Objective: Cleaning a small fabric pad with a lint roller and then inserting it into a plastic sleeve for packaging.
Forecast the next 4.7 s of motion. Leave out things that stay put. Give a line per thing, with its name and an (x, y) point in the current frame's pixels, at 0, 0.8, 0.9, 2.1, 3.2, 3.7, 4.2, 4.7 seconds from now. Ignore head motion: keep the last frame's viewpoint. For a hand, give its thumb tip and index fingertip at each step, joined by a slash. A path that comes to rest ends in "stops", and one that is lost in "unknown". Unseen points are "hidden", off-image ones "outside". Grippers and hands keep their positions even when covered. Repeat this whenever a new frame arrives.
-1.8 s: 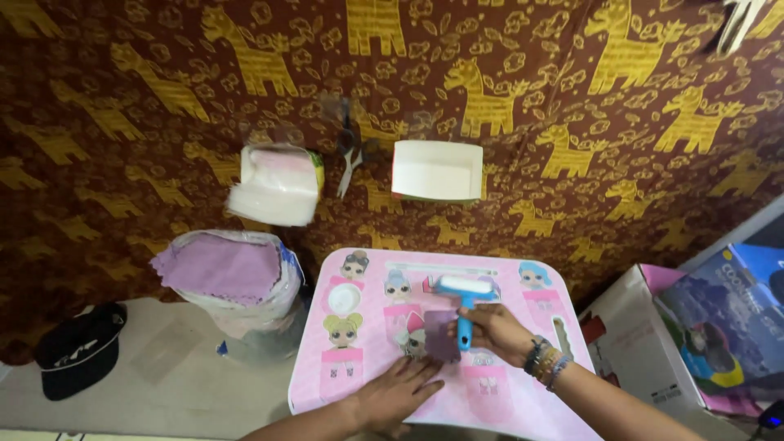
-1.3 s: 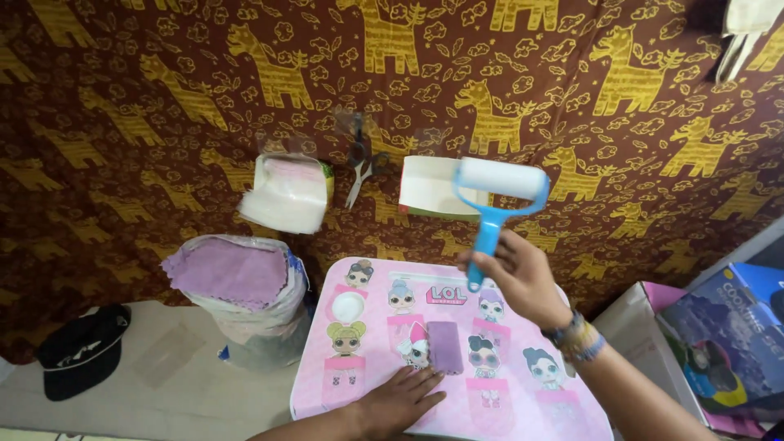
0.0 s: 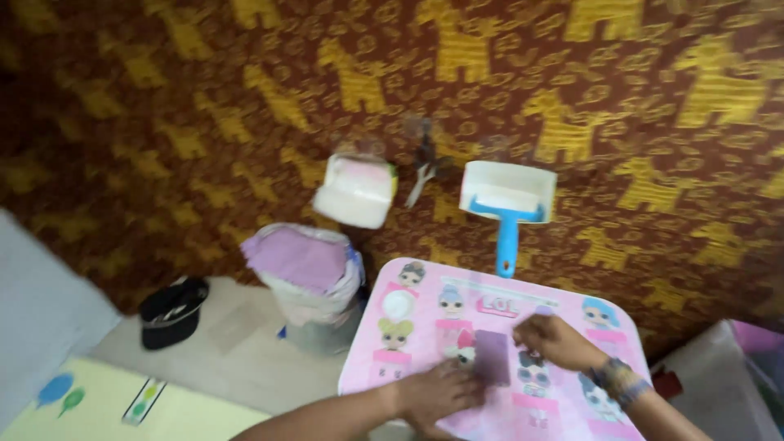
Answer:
clear plastic sleeve: hidden hidden hidden hidden (366, 194) (382, 165) (484, 350) (481, 350)
left hand: (456, 440)/(482, 400) (349, 205)/(358, 195) (349, 206)/(355, 198) (344, 201)/(355, 208) (363, 190)/(359, 196) (374, 194)/(360, 179) (472, 350)/(483, 344) (480, 356)/(474, 332)
right hand: (515, 331)/(513, 338) (518, 373)/(517, 378) (520, 372)/(518, 378) (526, 369)/(527, 376) (534, 375)/(524, 374) (525, 357)/(527, 373) (554, 319)/(493, 317) (512, 354)/(511, 332)

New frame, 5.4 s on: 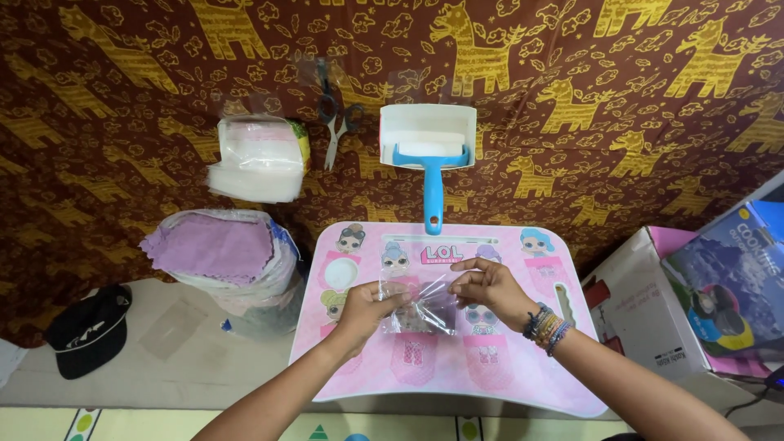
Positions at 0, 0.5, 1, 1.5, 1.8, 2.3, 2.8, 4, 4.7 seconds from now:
folded purple fabric pad: (440, 306) (440, 306) (440, 306) (440, 306) (440, 306) (413, 345) (438, 375) (473, 267) (464, 290)
clear plastic sleeve: (419, 304) (429, 303) (425, 310) (420, 305) (406, 291) (404, 287) (401, 277) (421, 286) (429, 298)
left hand: (414, 298)/(409, 289) (408, 299)/(402, 283) (412, 304)/(419, 290) (422, 301)/(408, 276) (406, 288)/(392, 269) (401, 287)/(389, 266) (400, 288)/(397, 290) (430, 286)/(418, 271) (416, 281)/(423, 274)
right hand: (454, 290)/(451, 269) (455, 272)/(450, 268) (444, 300)/(446, 271) (442, 295)/(447, 249) (451, 289)/(455, 278) (412, 380)/(404, 339) (443, 380)/(445, 372) (481, 271)/(483, 263) (471, 286)/(469, 278)

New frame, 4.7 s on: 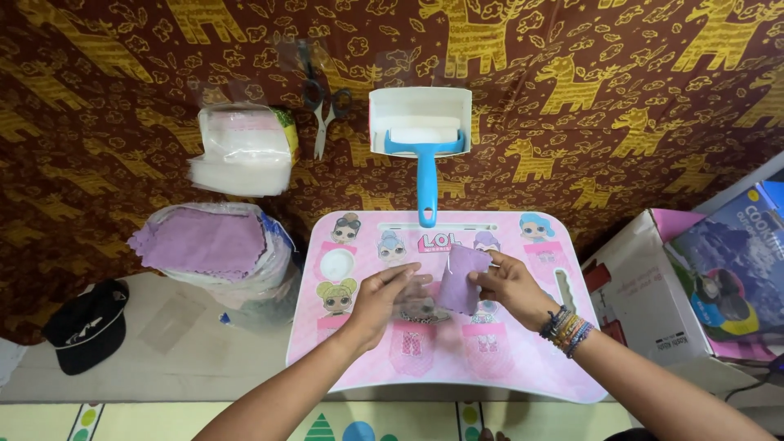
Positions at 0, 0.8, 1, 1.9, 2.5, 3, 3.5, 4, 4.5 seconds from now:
folded purple fabric pad: (463, 281) (463, 289) (466, 291) (464, 299) (459, 297) (458, 287) (451, 290) (444, 291) (433, 288)
clear plastic sleeve: (428, 289) (430, 292) (431, 293) (438, 301) (434, 300) (428, 291) (427, 293) (425, 293) (422, 288)
left hand: (413, 272)/(420, 265) (410, 271)/(424, 258) (411, 271)/(426, 257) (404, 272)/(428, 256) (406, 272)/(431, 260) (406, 273)/(429, 268) (409, 273)/(431, 262) (413, 274)/(430, 269) (415, 274)/(435, 274)
right hand: (470, 275)/(468, 268) (464, 274)/(458, 267) (466, 274)/(459, 272) (461, 283)/(456, 277) (463, 292)/(460, 267) (462, 281)/(467, 265) (461, 287)/(464, 278) (460, 290)/(464, 282) (455, 272)/(456, 280)

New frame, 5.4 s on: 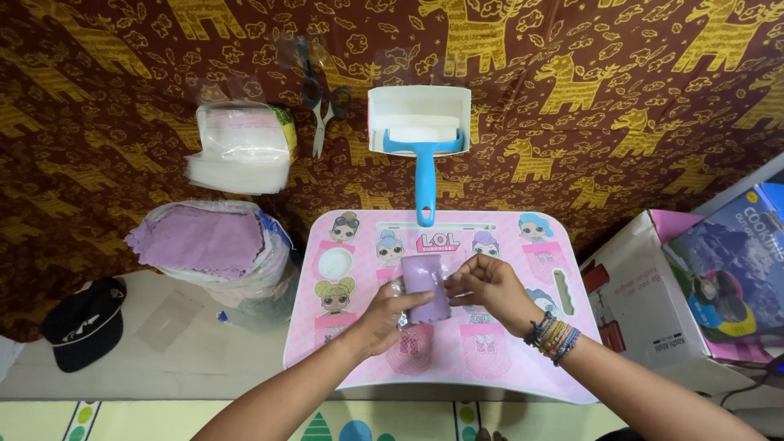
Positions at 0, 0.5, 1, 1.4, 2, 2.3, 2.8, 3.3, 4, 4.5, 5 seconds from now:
folded purple fabric pad: (425, 288) (412, 290) (408, 286) (405, 278) (435, 295) (435, 294) (437, 294) (436, 295) (436, 294) (434, 288) (433, 284)
clear plastic sleeve: (425, 288) (423, 287) (419, 281) (415, 271) (435, 286) (435, 287) (437, 287) (436, 287) (436, 290) (434, 286) (433, 283)
left hand: (435, 294)/(433, 284) (439, 293)/(428, 282) (430, 281)/(423, 278) (424, 272)/(415, 270) (420, 279)/(420, 268) (416, 275)/(418, 271) (417, 278)/(417, 269) (409, 276)/(412, 267) (405, 276)/(409, 268) (410, 285)/(407, 264) (416, 297)/(409, 253)
right hand: (457, 277)/(454, 279) (452, 275)/(453, 281) (450, 278)/(451, 272) (434, 283)/(454, 262) (455, 277)/(452, 277) (457, 274)/(452, 271) (459, 273)/(454, 266) (462, 276)/(452, 266) (470, 273)/(457, 267) (458, 288)/(452, 273) (460, 292)/(453, 274)

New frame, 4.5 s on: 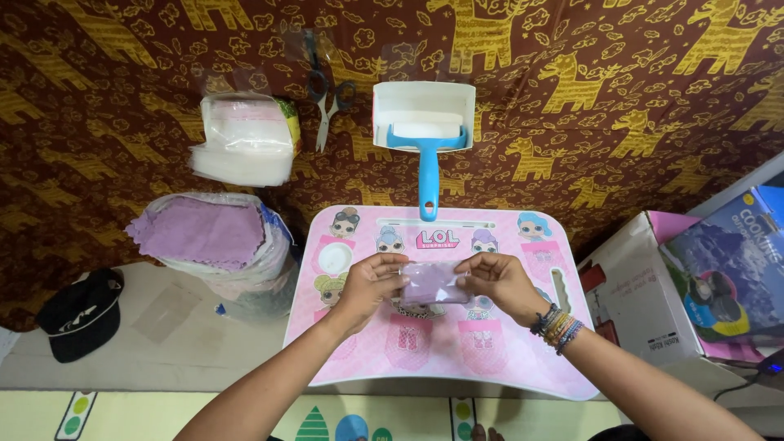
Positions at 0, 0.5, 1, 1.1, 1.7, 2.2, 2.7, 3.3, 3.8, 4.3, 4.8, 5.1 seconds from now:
folded purple fabric pad: (435, 284) (433, 280) (435, 281) (437, 284) (439, 295) (440, 291) (443, 299) (426, 287) (300, 285) (238, 355) (261, 362) (268, 365)
clear plastic sleeve: (435, 282) (433, 279) (435, 280) (437, 283) (439, 294) (440, 289) (443, 296) (426, 286) (300, 285) (238, 355) (261, 362) (268, 365)
left hand: (411, 281)/(408, 259) (417, 292)/(410, 249) (420, 300)/(421, 267) (422, 301)/(424, 270) (419, 297)/(420, 273) (421, 298)/(414, 250) (424, 293)/(423, 270) (409, 284)/(409, 271) (291, 296)/(291, 290) (239, 371)/(236, 366) (260, 377)/(258, 372) (266, 379)/(263, 376)
right hand: (458, 284)/(453, 269) (461, 288)/(453, 270) (451, 305)/(433, 265) (450, 299)/(431, 273) (454, 294)/(443, 266) (455, 289)/(447, 266) (453, 293)/(446, 269) (465, 283)/(461, 247) (474, 286)/(466, 258) (482, 289)/(473, 262) (471, 289)/(466, 267) (481, 292)/(473, 267)

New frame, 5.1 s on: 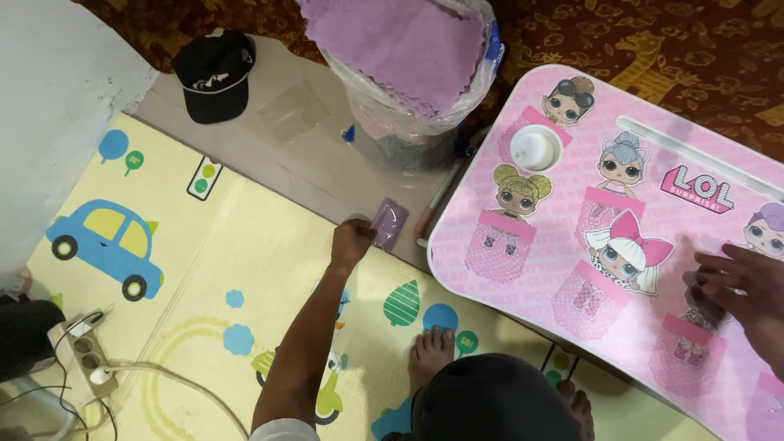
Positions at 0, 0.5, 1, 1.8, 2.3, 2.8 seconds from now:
left hand: (374, 232)/(372, 227) (391, 245)/(391, 228) (388, 245)/(391, 229) (338, 164)/(340, 157) (322, 37)/(330, 23) (323, 19)/(330, 9)
right hand: (708, 286)/(720, 248) (710, 285)/(720, 251) (702, 283)/(715, 252) (682, 286)/(672, 268) (689, 298)/(672, 275) (689, 302)/(682, 271)

